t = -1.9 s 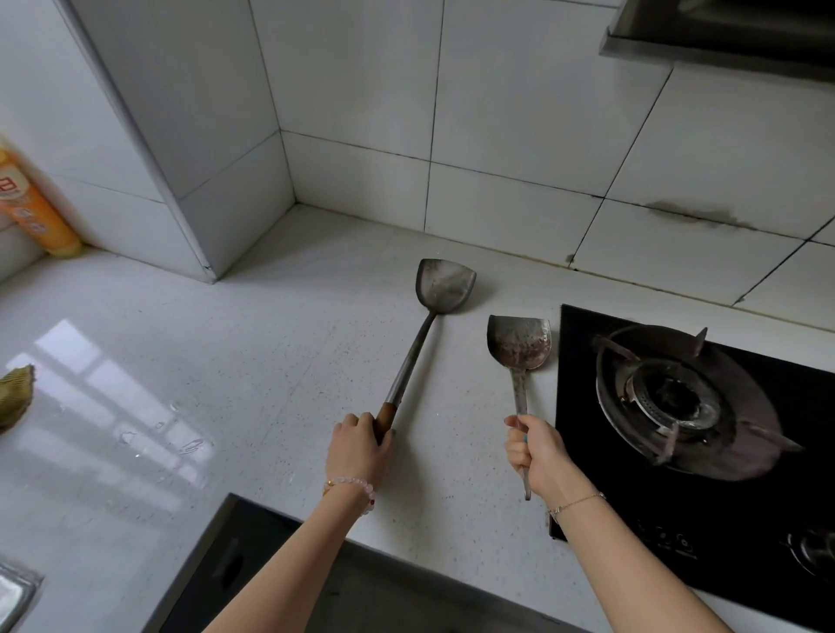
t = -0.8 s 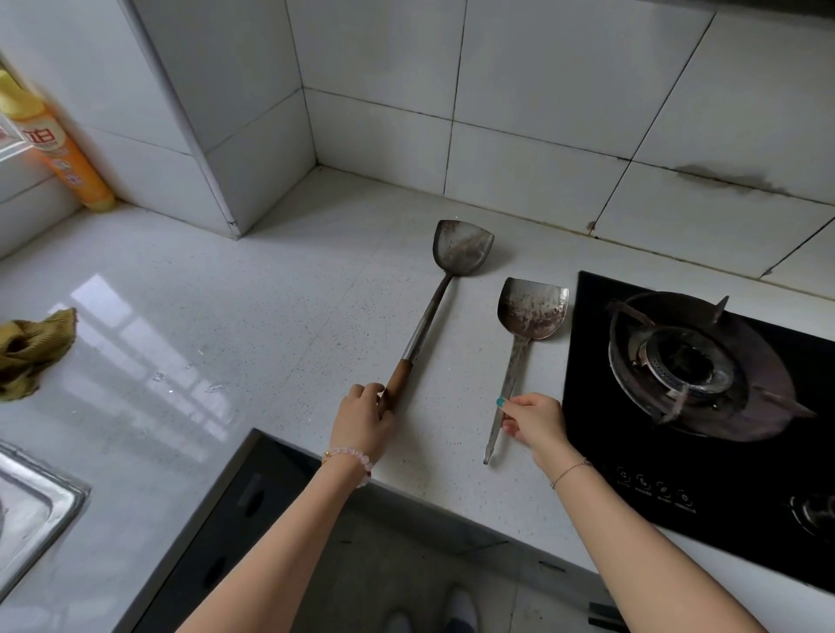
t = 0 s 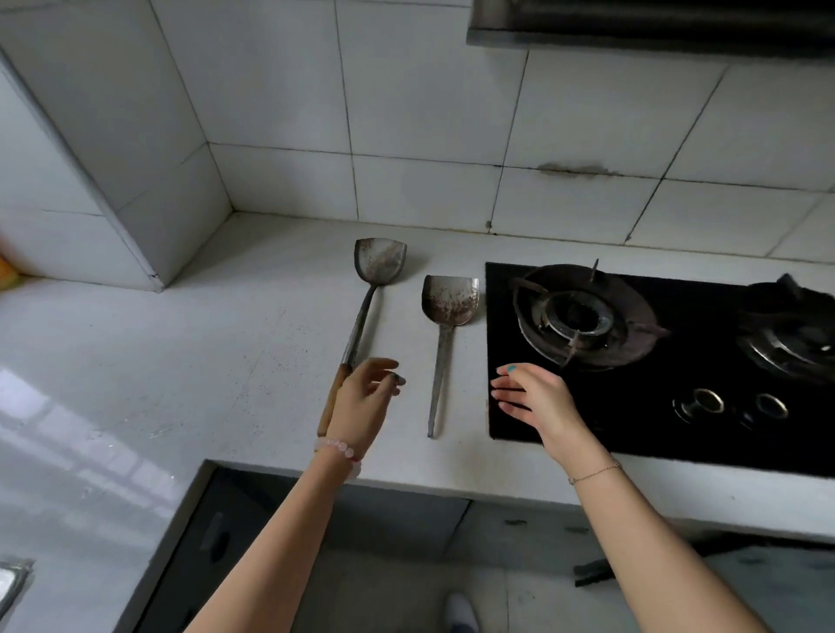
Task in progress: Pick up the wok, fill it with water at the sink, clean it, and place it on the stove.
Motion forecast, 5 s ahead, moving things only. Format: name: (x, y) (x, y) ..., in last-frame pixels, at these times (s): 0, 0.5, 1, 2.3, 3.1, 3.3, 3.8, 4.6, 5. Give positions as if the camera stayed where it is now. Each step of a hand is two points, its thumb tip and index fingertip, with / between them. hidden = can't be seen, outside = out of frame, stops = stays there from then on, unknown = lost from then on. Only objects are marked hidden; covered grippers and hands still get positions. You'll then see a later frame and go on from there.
grey cabinet door with black trim: (776, 585) (776, 585) (776, 585) (776, 585) outside outside outside stops
left hand: (390, 373)/(400, 364) (593, 342)/(584, 315) outside outside outside outside outside outside outside
right hand: (509, 371)/(496, 372) (785, 386)/(771, 371) outside unknown

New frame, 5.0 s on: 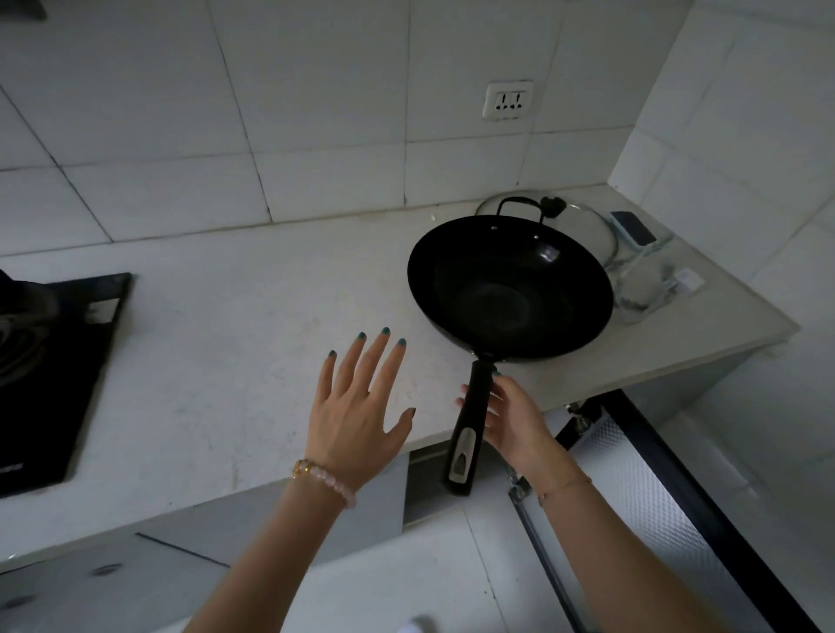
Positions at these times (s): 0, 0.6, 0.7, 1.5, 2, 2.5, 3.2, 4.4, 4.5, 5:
black wok: (509, 288) (513, 289) (515, 288) (512, 288) (497, 291) (318, 274) outside hidden hidden hidden
left hand: (408, 413)/(394, 345) (475, 417)/(480, 446) (480, 404)/(492, 444) (538, 431)/(528, 432) (531, 453)/(527, 456) (363, 546)/(350, 560) outside unknown
right hand: (487, 378)/(470, 380) (464, 362)/(457, 363) (462, 361)/(457, 362) (479, 359)/(501, 367) (468, 377)/(492, 380) (273, 441)/(305, 444) outside unknown

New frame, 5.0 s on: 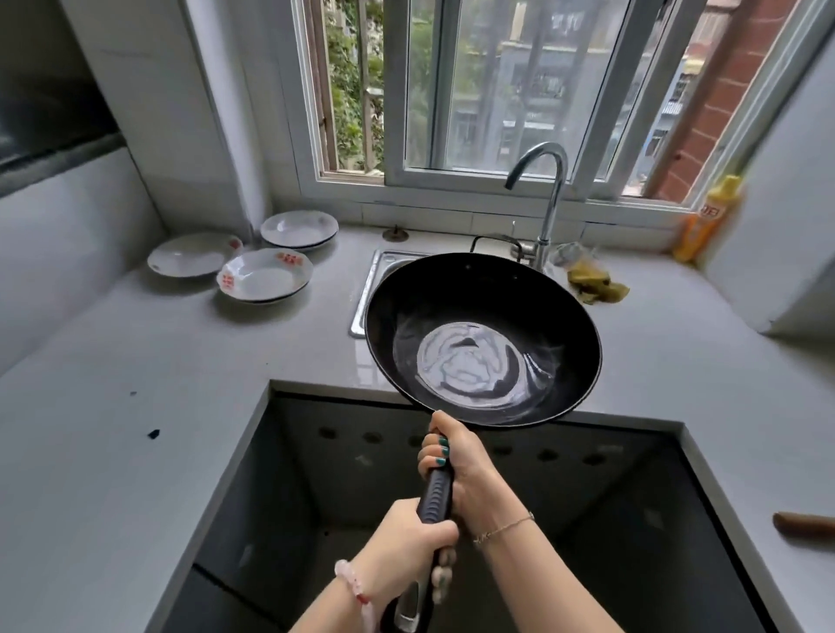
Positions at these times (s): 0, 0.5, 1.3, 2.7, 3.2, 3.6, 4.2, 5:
black wok: (483, 341) (472, 260) (453, 255) (456, 272) (452, 272) (453, 272) (467, 263) (464, 270)
left hand: (451, 537)/(443, 534) (477, 381)/(474, 375) (475, 342)/(471, 341) (480, 353)/(479, 359) (473, 352)/(475, 362) (461, 351)/(459, 354) (430, 285)/(440, 285) (461, 324)/(467, 334)
right hand: (424, 417)/(442, 432) (435, 323)/(455, 325) (432, 316)/(449, 311) (439, 325)/(449, 328) (441, 326)/(441, 334) (495, 318)/(492, 323) (518, 234)/(521, 224) (515, 241)/(504, 233)

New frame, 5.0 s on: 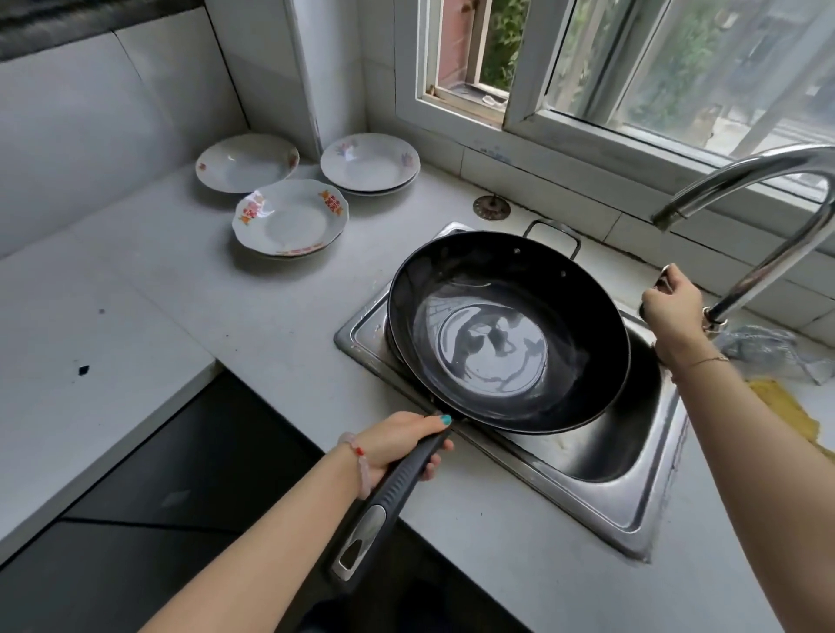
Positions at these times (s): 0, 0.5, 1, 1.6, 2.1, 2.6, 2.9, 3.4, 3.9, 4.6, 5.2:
black wok: (508, 333) (508, 334) (508, 335) (491, 331) (468, 334) (473, 331) (477, 331) (487, 332) (513, 345) (513, 342) (506, 339)
chrome faucet lever: (659, 296) (654, 295) (644, 297) (591, 299) stops
left hand: (451, 420)/(451, 439) (456, 417)/(455, 441) (457, 418)/(454, 442) (446, 435)/(445, 453) (425, 460)/(421, 488) (418, 475)/(409, 508) (434, 476)/(408, 500) (424, 470)/(401, 504) (430, 468)/(407, 509) (435, 482)/(412, 525) (426, 467)/(407, 508)
right hand: (648, 302)/(636, 280) (639, 311)/(659, 267) (626, 315)/(639, 275) (555, 379)/(560, 354) (462, 427)/(448, 427) (422, 399)/(414, 401) (423, 397)/(427, 414) (419, 402)/(429, 426) (431, 409)/(440, 429) (429, 418)/(444, 438) (424, 414)/(440, 431)

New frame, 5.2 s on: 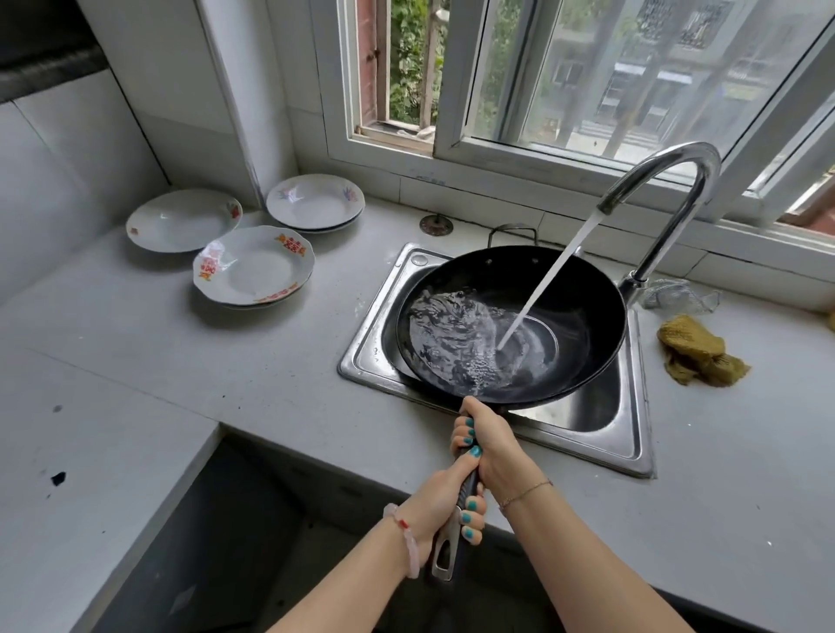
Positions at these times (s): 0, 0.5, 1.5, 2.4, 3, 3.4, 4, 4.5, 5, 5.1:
black wok: (511, 326) (519, 335) (478, 310) (502, 279) (539, 277) (500, 285) (458, 279) (438, 236) (450, 237) (455, 237)
left hand: (482, 452)/(480, 491) (498, 460)/(498, 496) (476, 443)/(466, 468) (500, 470)/(484, 470) (527, 463)/(514, 464) (482, 476)/(480, 476) (422, 447)/(418, 449) (429, 429)/(423, 429) (449, 443)/(445, 441) (442, 446)/(437, 445)
right hand: (455, 412)/(479, 420) (463, 408)/(488, 423) (433, 382)/(464, 396) (446, 385)/(468, 394) (477, 378)/(498, 387) (452, 380)/(476, 396) (394, 363)/(420, 381) unknown

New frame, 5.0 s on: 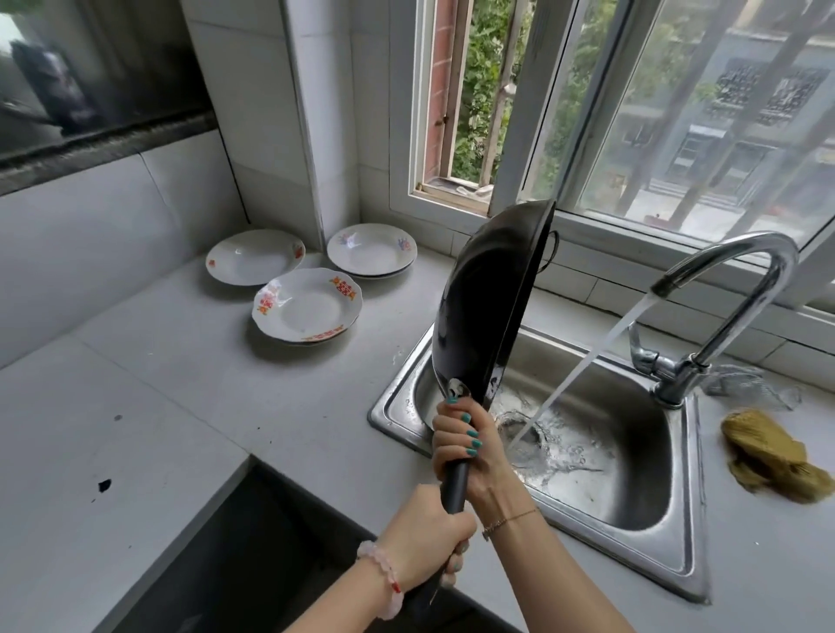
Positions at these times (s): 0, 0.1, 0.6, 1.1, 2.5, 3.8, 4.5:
black wok: (491, 307) (495, 307) (513, 348) (551, 386) (558, 411) (548, 390) (477, 338)
left hand: (467, 523)/(462, 520) (459, 525)/(453, 523) (442, 542)/(434, 539) (457, 559)/(447, 542) (494, 606)/(490, 606) (486, 580)/(482, 577) (469, 525)/(438, 517)

